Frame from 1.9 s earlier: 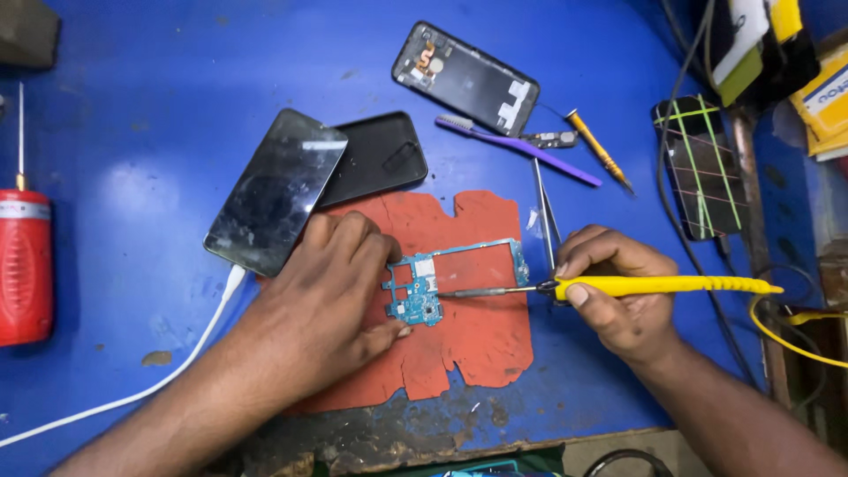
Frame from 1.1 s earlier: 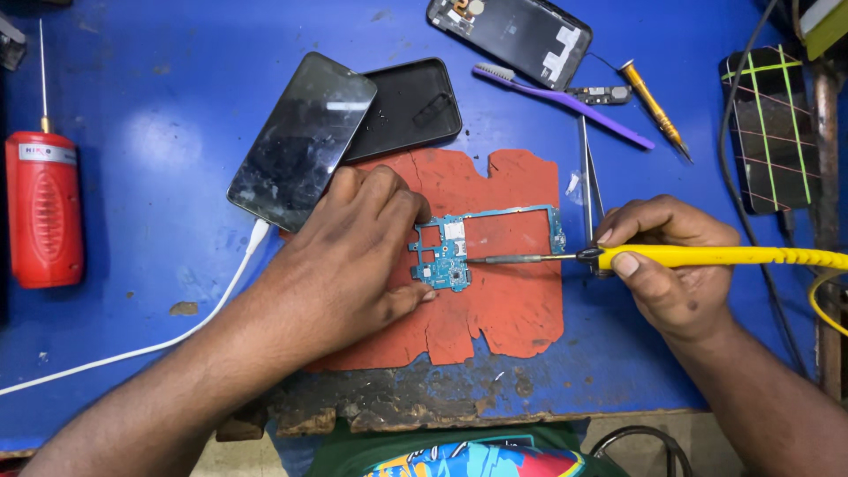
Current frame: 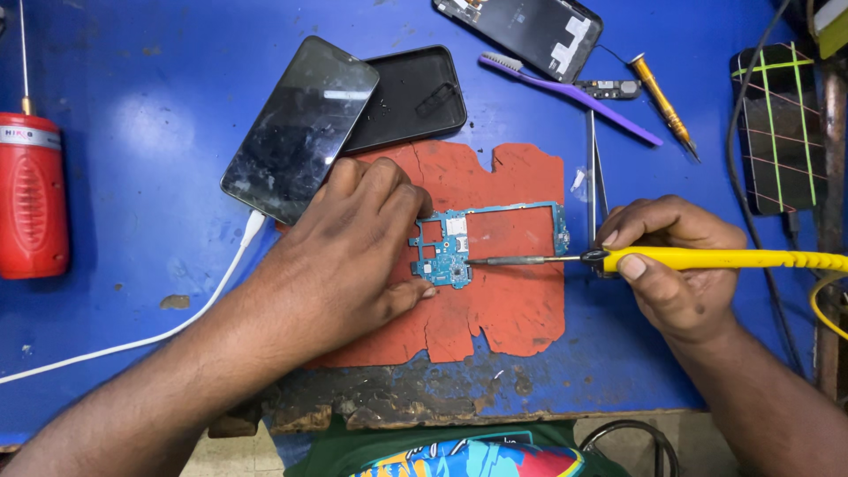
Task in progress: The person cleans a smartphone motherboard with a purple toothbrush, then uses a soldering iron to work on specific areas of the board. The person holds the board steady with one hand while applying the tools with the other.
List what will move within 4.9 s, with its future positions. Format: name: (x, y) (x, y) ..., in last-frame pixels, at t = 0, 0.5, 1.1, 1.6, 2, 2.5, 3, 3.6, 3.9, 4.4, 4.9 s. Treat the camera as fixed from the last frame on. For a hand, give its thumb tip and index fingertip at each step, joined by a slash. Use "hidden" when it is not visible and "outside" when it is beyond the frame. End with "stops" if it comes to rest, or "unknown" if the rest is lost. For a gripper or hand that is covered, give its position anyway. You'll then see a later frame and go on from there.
yellow soldering iron: (669, 257) (665, 257) (644, 251) stops
left hand: (427, 301)/(421, 211) (422, 301)/(419, 215) (415, 289)/(418, 207) stops
right hand: (626, 259)/(620, 250) (621, 259)/(613, 248) (600, 253)/(591, 240) stops

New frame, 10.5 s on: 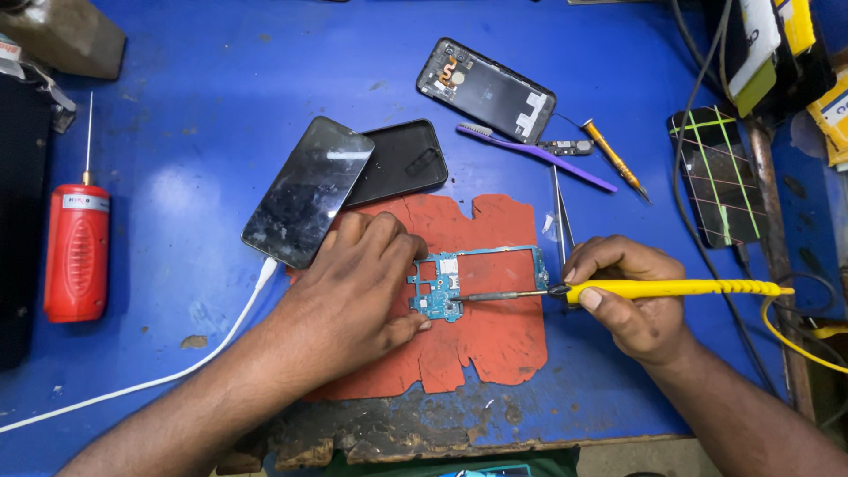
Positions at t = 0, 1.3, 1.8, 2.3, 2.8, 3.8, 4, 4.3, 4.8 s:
yellow soldering iron: (627, 288) (643, 303) (652, 305) (657, 304) (662, 308) stops
right hand: (588, 294)/(579, 280) (606, 306)/(596, 289) (615, 311)/(606, 297) (619, 304)/(614, 286) (624, 305)/(620, 289) (624, 309)/(622, 293) stops

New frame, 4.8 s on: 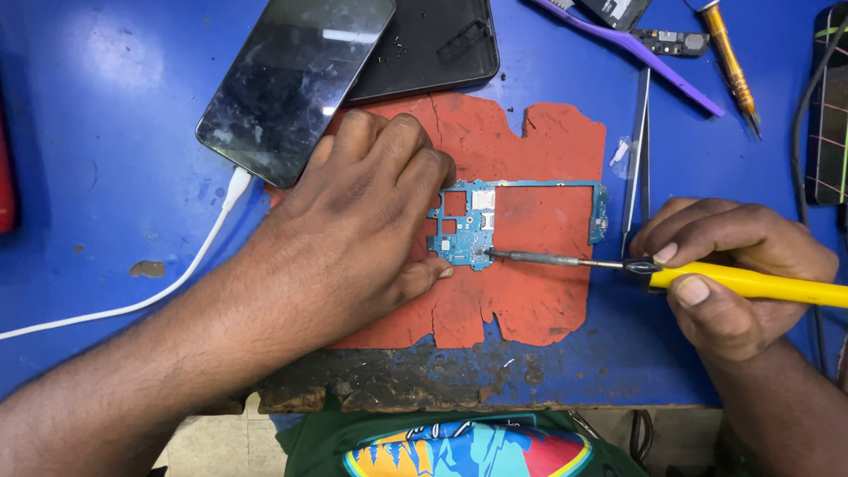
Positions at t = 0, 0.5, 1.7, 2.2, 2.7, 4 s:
right hand: (684, 272)/(677, 250) (682, 274)/(676, 250) (686, 278)/(679, 254) (677, 277)/(669, 253) (679, 276)/(670, 253) (670, 279)/(660, 252)

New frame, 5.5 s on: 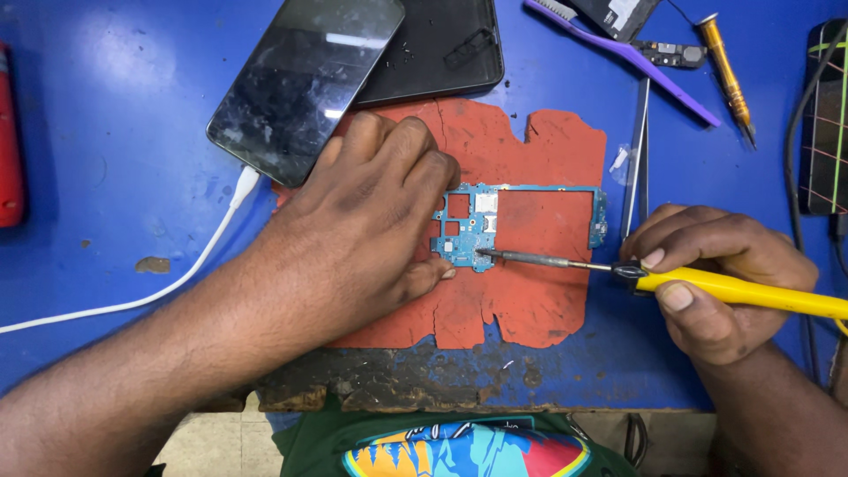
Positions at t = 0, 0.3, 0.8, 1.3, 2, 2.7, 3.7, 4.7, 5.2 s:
yellow soldering iron: (717, 286) (703, 284) (683, 273) (733, 217) (744, 190) (725, 218) (696, 220) (688, 218) (705, 220)
left hand: (442, 285)/(444, 179) (440, 280)/(444, 179) (434, 274)/(438, 180) (438, 248)/(446, 161) (442, 250)/(440, 167) (440, 275)/(437, 178) (430, 275)/(429, 184) (430, 270)/(432, 180) (434, 276)/(435, 184)
right hand: (670, 281)/(664, 255) (660, 278)/(652, 255) (635, 268)/(628, 247) (690, 215)/(670, 193) (721, 176)/(685, 183) (705, 211)/(666, 211) (664, 215)/(636, 212) (648, 212)/(626, 211) (670, 212)/(650, 216)

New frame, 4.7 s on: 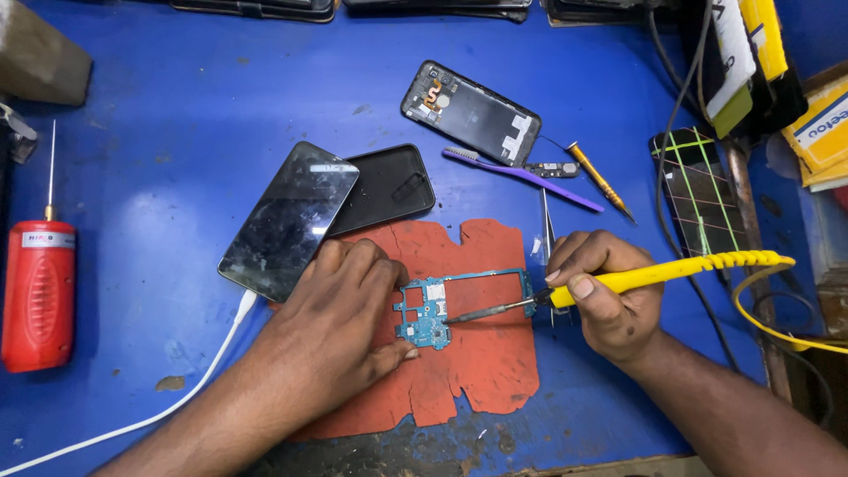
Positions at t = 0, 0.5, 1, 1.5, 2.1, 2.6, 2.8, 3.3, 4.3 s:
yellow soldering iron: (612, 282) (624, 283) (633, 288) (634, 287) (632, 284) (633, 292) (636, 292) (632, 294) (633, 302)
left hand: (410, 358)/(401, 279) (413, 363)/(403, 283) (413, 369)/(401, 283) stops
right hand: (579, 282)/(566, 283) (595, 280)/(585, 285) (605, 284)/(592, 287) (610, 281)/(598, 282) (611, 277)/(598, 275) (610, 284)/(600, 278) (610, 284)/(601, 279) (608, 286)/(598, 279) (610, 294)/(598, 285)

